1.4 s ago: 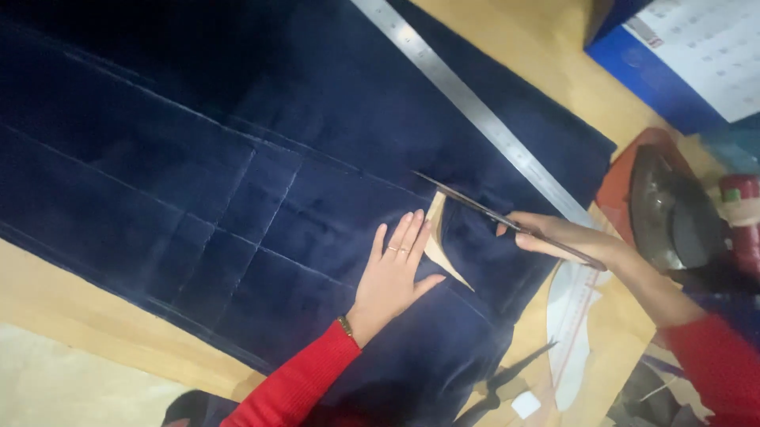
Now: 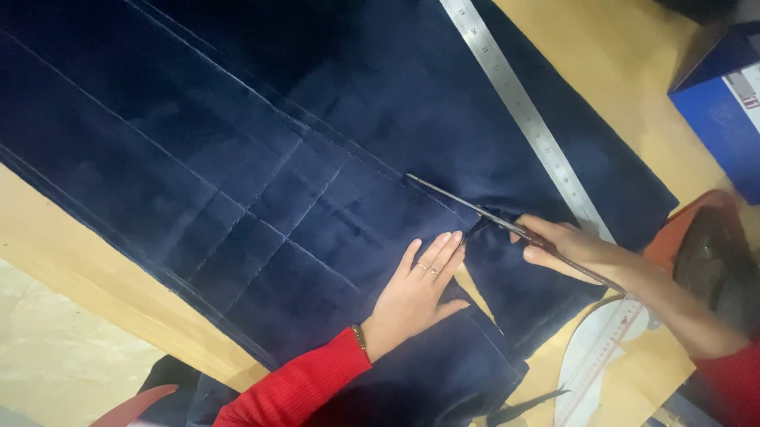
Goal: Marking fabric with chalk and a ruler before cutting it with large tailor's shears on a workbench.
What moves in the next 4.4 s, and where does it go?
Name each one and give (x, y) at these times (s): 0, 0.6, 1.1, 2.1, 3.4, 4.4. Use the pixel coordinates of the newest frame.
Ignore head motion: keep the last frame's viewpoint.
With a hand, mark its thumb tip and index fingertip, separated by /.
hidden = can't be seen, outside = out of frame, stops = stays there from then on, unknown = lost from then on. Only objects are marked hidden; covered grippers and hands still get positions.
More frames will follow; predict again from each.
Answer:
large tailor's shears: (513, 228) (487, 215) (480, 210) (418, 180) (357, 139) (352, 126)
left hand: (470, 303)/(464, 248) (467, 306)/(464, 247) (466, 303)/(460, 249) (464, 306)/(458, 252) (464, 306)/(460, 251) (362, 260)/(385, 211)
right hand: (517, 256)/(505, 239) (484, 235)/(477, 218) (479, 228)/(476, 234) (416, 193)/(420, 206) (352, 153)/(372, 175) (340, 134)/(357, 138)

